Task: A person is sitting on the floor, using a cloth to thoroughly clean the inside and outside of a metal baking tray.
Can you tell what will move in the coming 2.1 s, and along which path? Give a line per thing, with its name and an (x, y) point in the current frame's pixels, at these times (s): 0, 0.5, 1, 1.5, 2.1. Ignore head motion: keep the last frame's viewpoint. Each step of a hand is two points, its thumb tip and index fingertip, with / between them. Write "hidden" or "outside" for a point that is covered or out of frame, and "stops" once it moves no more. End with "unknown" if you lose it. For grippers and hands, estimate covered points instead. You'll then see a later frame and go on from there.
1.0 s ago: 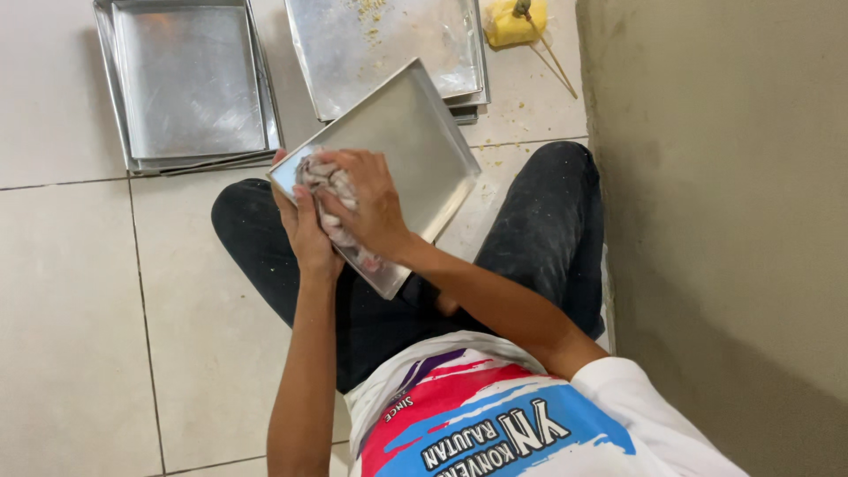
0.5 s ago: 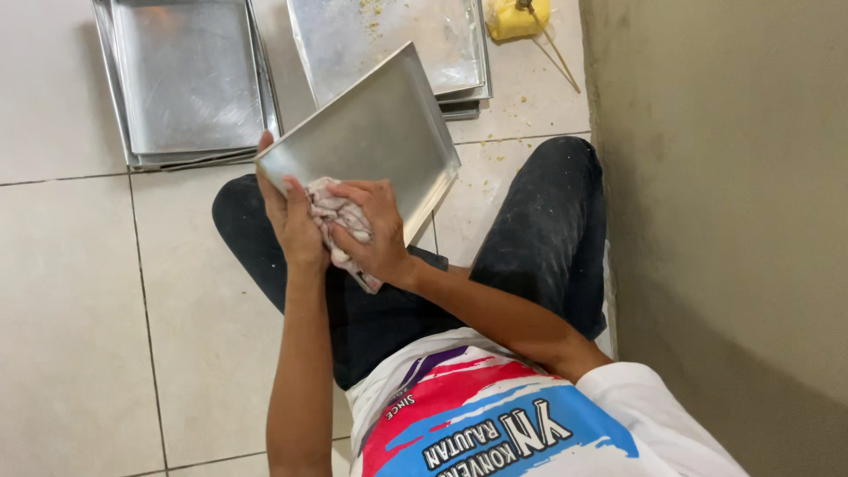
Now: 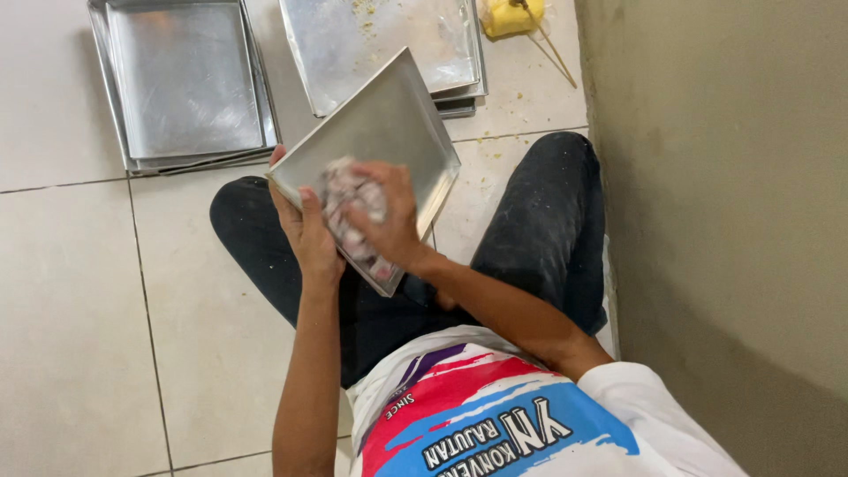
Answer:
rectangular metal baking tray: (371, 166) (403, 195) (403, 231) (385, 194) (366, 154)
crumpled white and pink cloth: (352, 209) (423, 113) (351, 169) (372, 156) (424, 243)
left hand: (304, 190)/(276, 149) (366, 263)/(334, 208) (365, 214)/(317, 159) (344, 173)/(304, 132) (258, 103)/(329, 63)
right hand: (343, 204)/(356, 171) (419, 80)/(434, 56) (329, 162)/(338, 102) (362, 139)/(366, 116) (410, 267)/(383, 218)

